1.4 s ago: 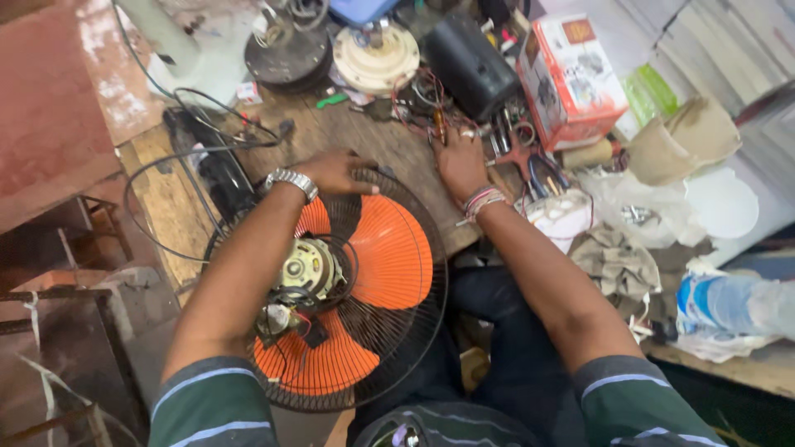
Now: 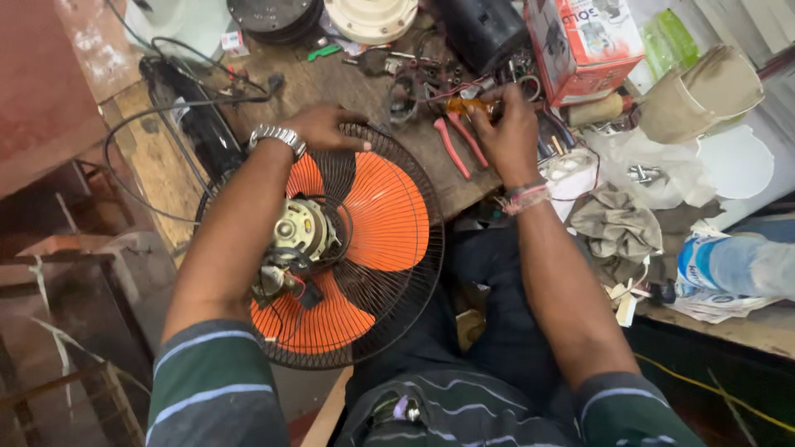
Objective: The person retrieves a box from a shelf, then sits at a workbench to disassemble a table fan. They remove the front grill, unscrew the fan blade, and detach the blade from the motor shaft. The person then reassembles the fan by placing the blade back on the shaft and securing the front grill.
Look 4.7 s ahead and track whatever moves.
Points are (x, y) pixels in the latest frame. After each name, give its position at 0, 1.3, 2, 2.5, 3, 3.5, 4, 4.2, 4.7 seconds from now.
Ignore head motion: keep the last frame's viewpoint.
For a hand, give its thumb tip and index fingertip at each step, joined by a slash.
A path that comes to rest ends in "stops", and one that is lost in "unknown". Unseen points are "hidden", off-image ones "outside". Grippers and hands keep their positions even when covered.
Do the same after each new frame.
screwdriver with amber handle: (457, 106) (459, 157) (446, 158) (440, 162) (445, 157) (432, 141) (425, 135) (426, 142) (425, 142)
left hand: (365, 150)/(364, 124) (363, 149)/(358, 120) (362, 148)/(361, 120) (361, 149)/(360, 120) (358, 143)/(357, 115) (342, 136)/(338, 112) (338, 138)/(333, 114) (337, 139)/(329, 107) (334, 145)/(327, 117)
right hand: (473, 106)/(490, 101) (508, 162)/(495, 168) (471, 172)/(475, 158) (465, 179)/(473, 168) (474, 157)/(485, 150) (480, 144)/(471, 146) (480, 140)/(475, 126) (480, 142)/(478, 133) (476, 133)/(481, 120)

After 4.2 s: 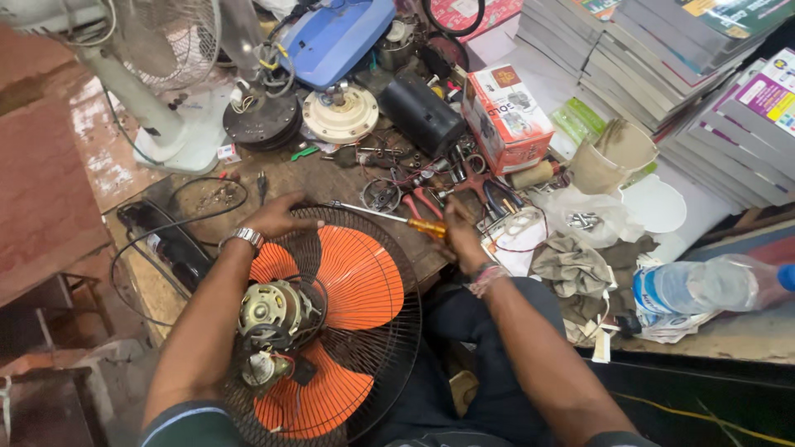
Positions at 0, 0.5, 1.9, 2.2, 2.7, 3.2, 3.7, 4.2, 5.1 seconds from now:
table fan with orange blades and exposed motor: (296, 318) (292, 320) (298, 322) (299, 322) (307, 321) (307, 322) (308, 324) (305, 324) (294, 351)
screwdriver with amber handle: (400, 220) (399, 219) (400, 220) (422, 209) (356, 161) (390, 211) (341, 193) (394, 208) (390, 207)
small round metal motor cover: (380, 196) (380, 196) (380, 196) (380, 196) (284, 146) (293, 167) stops
left hand: (319, 225)/(310, 199) (316, 230)/(310, 207) (324, 229)/(316, 210) (324, 229)/(316, 209) (330, 229)/(320, 208) (330, 221)/(312, 202) (330, 225)/(307, 207) (329, 225)/(308, 211) (341, 261)/(334, 225)
right hand: (446, 215)/(444, 207) (440, 207)/(444, 196) (443, 213)/(436, 209) (442, 222)/(439, 207) (381, 167)/(376, 151) (419, 234)/(403, 214) (363, 202)/(346, 192) (418, 228)/(405, 210) (360, 233)/(358, 246)

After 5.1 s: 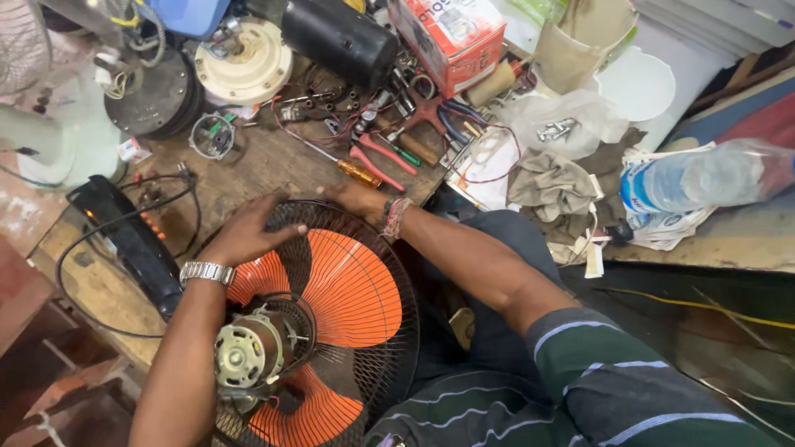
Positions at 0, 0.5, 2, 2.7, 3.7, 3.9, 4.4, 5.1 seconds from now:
table fan with orange blades and exposed motor: (283, 335) (287, 327) (128, 385) (195, 273) (232, 243) stops
black wire front fan grill: hidden hidden (317, 252) outside (390, 3) (390, 1) outside outside
black plastic grill rim ring: hidden hidden hidden outside (401, 34) stops
left hand: (301, 231)/(283, 192) (216, 239)/(182, 190) outside (109, 303)/(115, 294) (295, 280)/(237, 292) (363, 278)/(335, 265) (400, 266)/(391, 245) (344, 329)/(322, 307)
right hand: (315, 192)/(319, 205) (314, 186)/(314, 209) (385, 159)/(355, 125) outside (451, 121)/(434, 81) (453, 93)/(446, 88) (413, 55)/(410, 58) (394, 177)/(408, 168)

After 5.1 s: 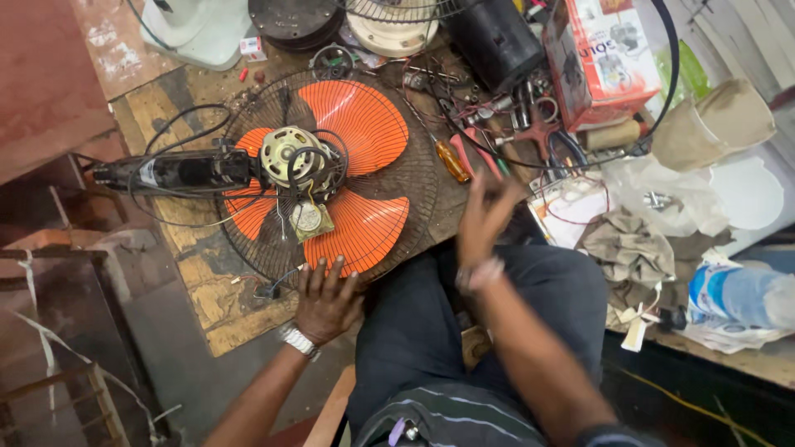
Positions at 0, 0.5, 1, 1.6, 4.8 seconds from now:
left hand: (362, 298)/(357, 270) (346, 299)/(354, 272) (341, 311)/(357, 285) (341, 299)/(351, 277) (334, 313)/(337, 289)
right hand: (478, 182)/(493, 180) (427, 212)/(433, 191) (431, 238)/(432, 230) (550, 176)/(552, 156) outside

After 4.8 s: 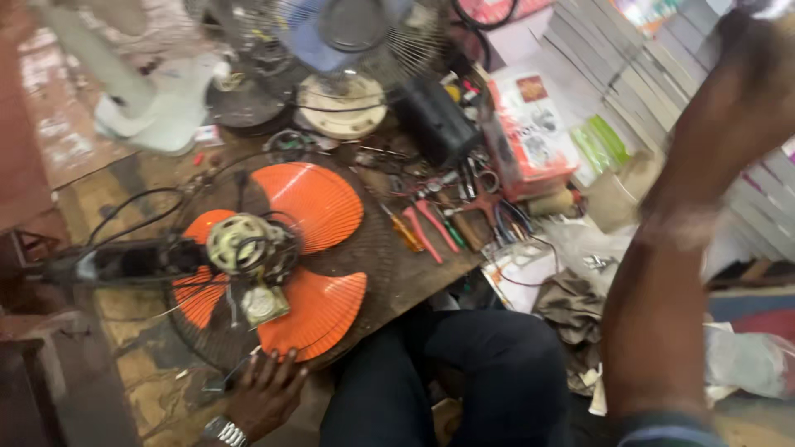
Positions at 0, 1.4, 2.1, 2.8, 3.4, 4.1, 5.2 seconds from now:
table fan with orange blades and exposed motor: (267, 258) (267, 258) (267, 258) (266, 258) (272, 253) (256, 286) (316, 258)
left hand: (299, 395)/(302, 368) (440, 428)/(465, 371) outside (190, 276)/(168, 220) (194, 267)/(179, 215) (128, 279)/(104, 227) (245, 261)/(257, 247)
right hand: (681, 92)/(678, 75) (401, 216)/(398, 203) (410, 249)/(407, 233) (378, 261)/(406, 232) (383, 264)/(390, 266) (435, 232)/(427, 207) (413, 165)/(430, 163)

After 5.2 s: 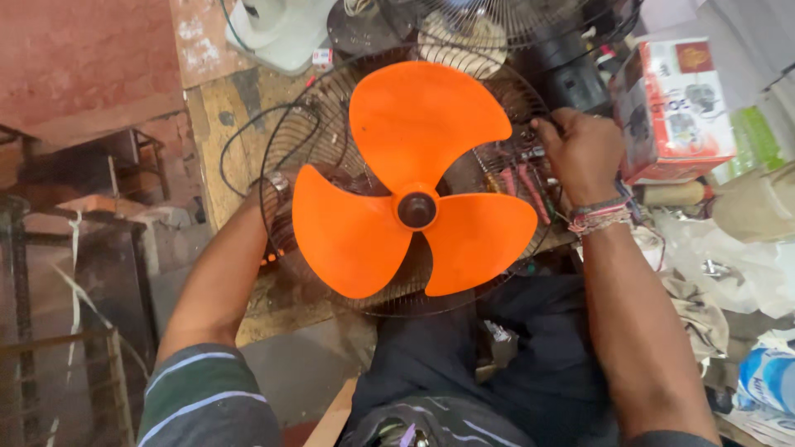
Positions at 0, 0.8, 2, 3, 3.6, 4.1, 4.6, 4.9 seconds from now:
table fan with orange blades and exposed motor: (410, 199) (415, 219) (396, 172) (400, 170) (398, 174) (401, 174) (397, 170) (394, 167)
left hand: (336, 190)/(348, 180) (428, 248)/(423, 215) (412, 172)/(398, 165) (409, 162)/(392, 166) (337, 159)/(302, 129) (310, 191)/(274, 175) (306, 182)/(313, 178) (324, 220)/(329, 209)
right hand: (531, 122)/(550, 123) (463, 226)/(470, 201) (437, 185)/(444, 166) (430, 193)/(441, 177) (442, 187)/(447, 166) (419, 177)/(439, 165) (380, 163)/(396, 155) (384, 156)/(399, 155)

